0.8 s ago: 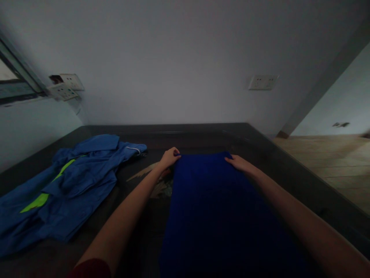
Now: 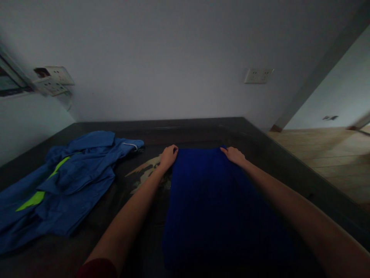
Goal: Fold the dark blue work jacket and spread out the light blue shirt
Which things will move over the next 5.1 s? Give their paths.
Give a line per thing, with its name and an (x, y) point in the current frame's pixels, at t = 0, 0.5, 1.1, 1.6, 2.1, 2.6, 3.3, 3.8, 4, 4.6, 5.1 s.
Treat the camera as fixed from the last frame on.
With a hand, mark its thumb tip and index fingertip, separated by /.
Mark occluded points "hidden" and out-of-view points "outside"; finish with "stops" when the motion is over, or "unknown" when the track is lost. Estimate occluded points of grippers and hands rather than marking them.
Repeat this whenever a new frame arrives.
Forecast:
left hand: (177, 150)/(178, 150) (177, 151)/(178, 148) (174, 149)/(176, 147) (169, 189)/(171, 178) (177, 246)/(172, 206) (177, 245)/(175, 209) (186, 257)/(191, 224) (182, 257)/(185, 230) (176, 266)/(179, 231) (205, 233)/(212, 212) (205, 233)/(212, 211)
right hand: (221, 148)/(226, 154) (211, 142)/(212, 141) (177, 157)/(176, 151) (172, 159)/(175, 150) stops

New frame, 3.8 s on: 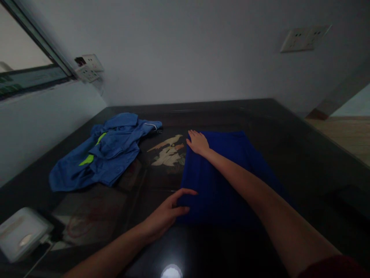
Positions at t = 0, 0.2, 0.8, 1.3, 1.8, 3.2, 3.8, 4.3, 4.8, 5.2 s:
left hand: (191, 211)/(195, 194) (186, 216)/(190, 193) (214, 201)/(222, 186) (214, 201)/(222, 184) (207, 186)/(216, 182) (240, 218)/(250, 196) (239, 222)/(250, 197) (211, 161)/(214, 152) (201, 145)/(199, 137) (201, 145)/(199, 137)
right hand: (187, 139)/(189, 132) (187, 139)/(189, 132) (187, 139)/(189, 132) (187, 139)/(188, 132) (196, 135)/(194, 128) (264, 199)/(256, 179) (254, 201)/(248, 180) (253, 180)/(250, 161) (243, 165)/(245, 152) (243, 164)/(247, 152)

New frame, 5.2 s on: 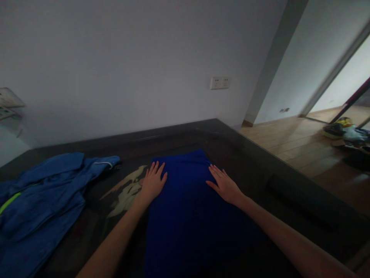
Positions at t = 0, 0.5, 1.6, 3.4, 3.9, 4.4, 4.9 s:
dark blue work jacket: (190, 201) (190, 201) (190, 201) (213, 175) (235, 158) (238, 154) (241, 152)
left hand: (166, 173)/(164, 164) (164, 172)/(163, 163) (155, 164)/(154, 158) (176, 161)/(175, 153) (204, 146)/(199, 142) (210, 144)/(206, 139) (231, 151)/(229, 145)
right hand: (206, 182)/(207, 168) (193, 167)/(196, 156) (221, 166)/(219, 157) (235, 160)/(232, 157) (254, 153)/(252, 149) (259, 150)/(259, 145) (254, 145)/(253, 137)

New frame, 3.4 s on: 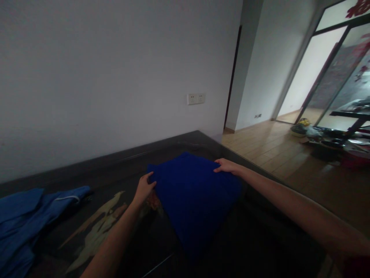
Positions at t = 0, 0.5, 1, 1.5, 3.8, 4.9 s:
dark blue work jacket: (193, 192) (215, 168) (217, 161) (205, 179) stops
light blue shirt with neon stripes: (26, 222) (26, 222) (26, 222) (26, 222) (26, 222) outside
left hand: (156, 181)/(155, 172) (186, 161)/(181, 157) (192, 157)/(187, 152) (210, 163)/(208, 157) (160, 221)/(169, 214) outside
right hand: (214, 172)/(212, 169) (232, 161)/(231, 158) (238, 158)/(237, 153) (232, 153)/(230, 146) (210, 172)/(207, 169) (7, 260)/outside

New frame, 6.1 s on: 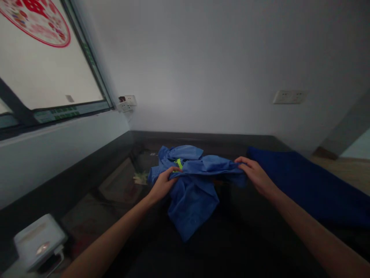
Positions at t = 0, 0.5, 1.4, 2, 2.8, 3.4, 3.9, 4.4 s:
light blue shirt with neon stripes: (191, 179) (206, 223) (197, 215) (193, 204) (204, 208) (206, 211) (207, 216) (216, 233)
left hand: (178, 177)/(182, 173) (152, 206)/(159, 199) (173, 182)/(170, 183) (148, 159)/(150, 152) (183, 173)/(181, 176) (193, 177)/(193, 174) (199, 181)/(200, 176) (217, 153)/(214, 153)

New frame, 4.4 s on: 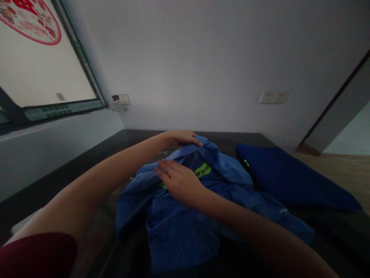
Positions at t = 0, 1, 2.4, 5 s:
light blue shirt with neon stripes: (191, 202) (252, 226) (231, 208) (216, 116)
left hand: (203, 147)/(201, 147) (216, 124)/(218, 122) unknown
right hand: (165, 177)/(158, 170) (333, 171)/(314, 181) (279, 181)/(267, 164) (298, 3)/(301, 7)

